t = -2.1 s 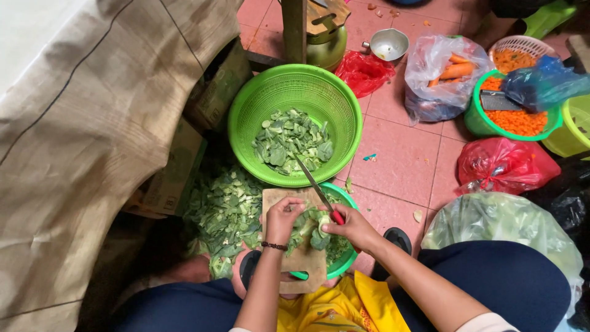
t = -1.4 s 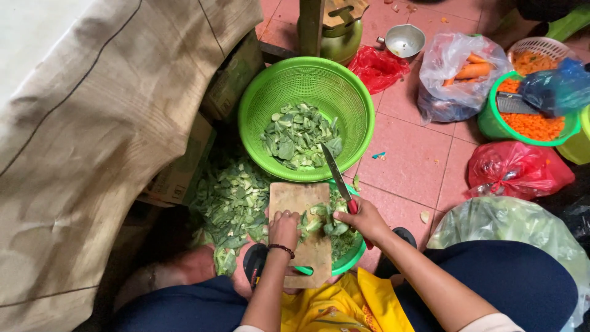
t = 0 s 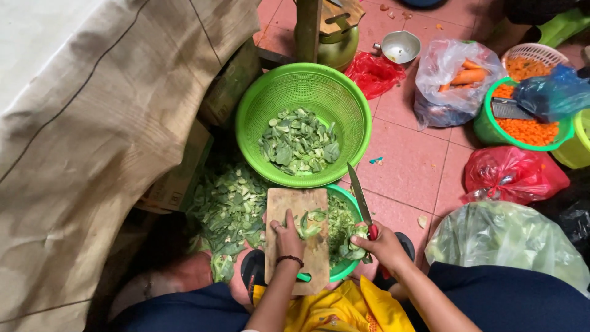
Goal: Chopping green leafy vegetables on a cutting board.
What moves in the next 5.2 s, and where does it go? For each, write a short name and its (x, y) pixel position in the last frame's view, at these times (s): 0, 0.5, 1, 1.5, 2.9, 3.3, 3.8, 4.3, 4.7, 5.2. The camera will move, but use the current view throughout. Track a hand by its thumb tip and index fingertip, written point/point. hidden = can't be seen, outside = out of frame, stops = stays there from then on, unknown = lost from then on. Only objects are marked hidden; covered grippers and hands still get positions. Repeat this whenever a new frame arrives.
red-handled kitchen knife: (365, 214) (364, 230) (354, 231) (338, 235) (332, 251) (332, 248) (335, 254) (333, 252) (332, 255) (330, 247)
bunch of green leafy vegetables: (354, 243) (350, 260) (340, 261) (328, 264) (312, 241) (314, 238) (315, 239) (315, 240) stops
left hand: (304, 244)/(287, 210) (313, 227)/(309, 198) (308, 223)/(314, 209) (330, 270)/(324, 239) (315, 252)/(308, 228) (317, 247)/(314, 237) (316, 244)/(316, 233) (316, 245)/(317, 233) (312, 247)/(312, 237) (316, 249)/(313, 240)
right hand: (353, 240)/(355, 230) (349, 255)/(353, 245) (341, 259)/(346, 250) (327, 259)/(331, 248) (354, 275)/(350, 258) (351, 276)/(347, 262) (357, 282)/(355, 275) (349, 274)/(347, 265) (353, 279)/(349, 269) (341, 273)/(344, 260)

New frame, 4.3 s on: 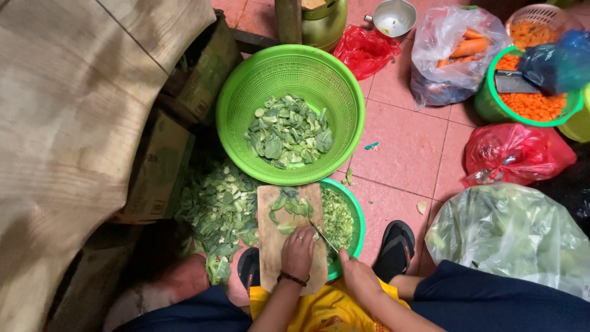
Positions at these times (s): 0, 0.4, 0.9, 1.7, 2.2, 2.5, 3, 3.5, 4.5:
right hand: (348, 267)/(346, 257) (352, 272)/(349, 262) (341, 266)/(343, 253) (356, 269)/(350, 257) (333, 269)/(342, 246) (355, 273)/(351, 260) (332, 276)/(339, 247) (350, 274)/(346, 260) (329, 277)/(336, 251)

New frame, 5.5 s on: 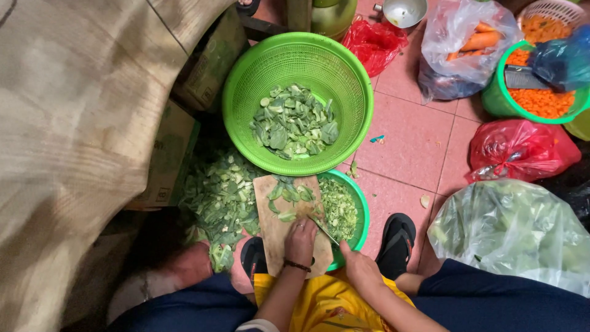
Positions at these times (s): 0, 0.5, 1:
left hand: (316, 228)/(312, 226) (316, 233)/(311, 228) (314, 240)/(314, 232)
right hand: (351, 260)/(345, 246) (352, 262)/(348, 246) (340, 257)/(340, 247)

